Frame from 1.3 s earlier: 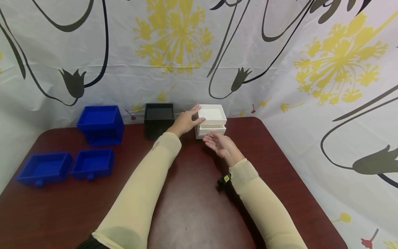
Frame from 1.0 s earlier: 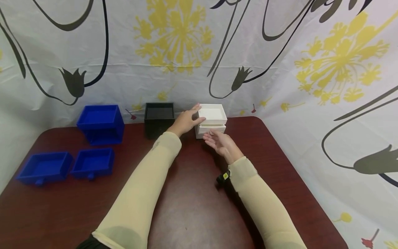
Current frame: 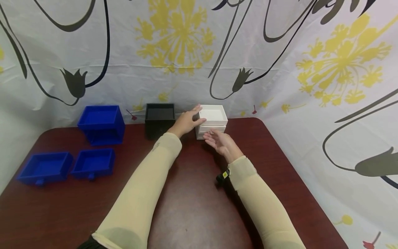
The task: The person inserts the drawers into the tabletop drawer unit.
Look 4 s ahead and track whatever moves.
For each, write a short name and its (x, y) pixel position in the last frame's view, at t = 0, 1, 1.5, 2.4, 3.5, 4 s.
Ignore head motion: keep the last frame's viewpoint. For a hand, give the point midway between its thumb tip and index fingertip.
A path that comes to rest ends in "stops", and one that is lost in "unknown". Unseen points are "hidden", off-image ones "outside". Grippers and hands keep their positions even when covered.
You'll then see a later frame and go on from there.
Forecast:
left hand: (208, 113) (208, 113) (190, 122) (87, 175) (94, 171) (95, 172)
right hand: (213, 130) (213, 129) (212, 129) (212, 130) (207, 130) (140, 114)

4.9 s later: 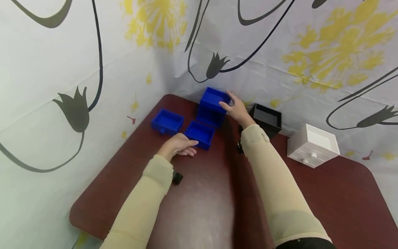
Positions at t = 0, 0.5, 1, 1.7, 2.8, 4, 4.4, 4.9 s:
blue drawer with knob: (200, 134) (201, 131) (204, 129) (208, 126) (207, 125) stops
left hand: (200, 144) (201, 142) (204, 137) (209, 133) (208, 132) (211, 132) stops

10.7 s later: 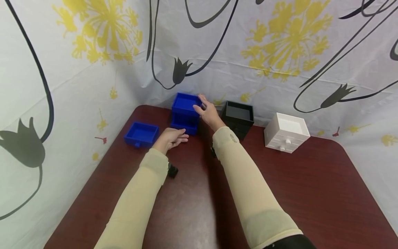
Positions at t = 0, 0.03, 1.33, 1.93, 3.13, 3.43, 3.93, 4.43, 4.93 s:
left hand: (188, 130) (188, 130) (188, 129) (188, 129) (188, 127) (188, 127) (189, 126) (187, 131) (157, 132)

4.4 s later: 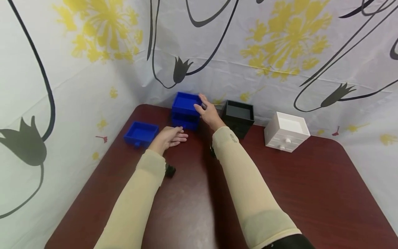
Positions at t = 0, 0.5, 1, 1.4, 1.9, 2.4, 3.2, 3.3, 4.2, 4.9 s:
blue drawer with knob: (141, 134) (141, 134) (141, 134) (141, 134) (139, 135) (140, 135) (148, 130) (153, 129) (175, 127) (179, 125)
left hand: (187, 130) (158, 131) (130, 140) (135, 144) (140, 143) (146, 145) (153, 137) (158, 137) (179, 135) (183, 132)

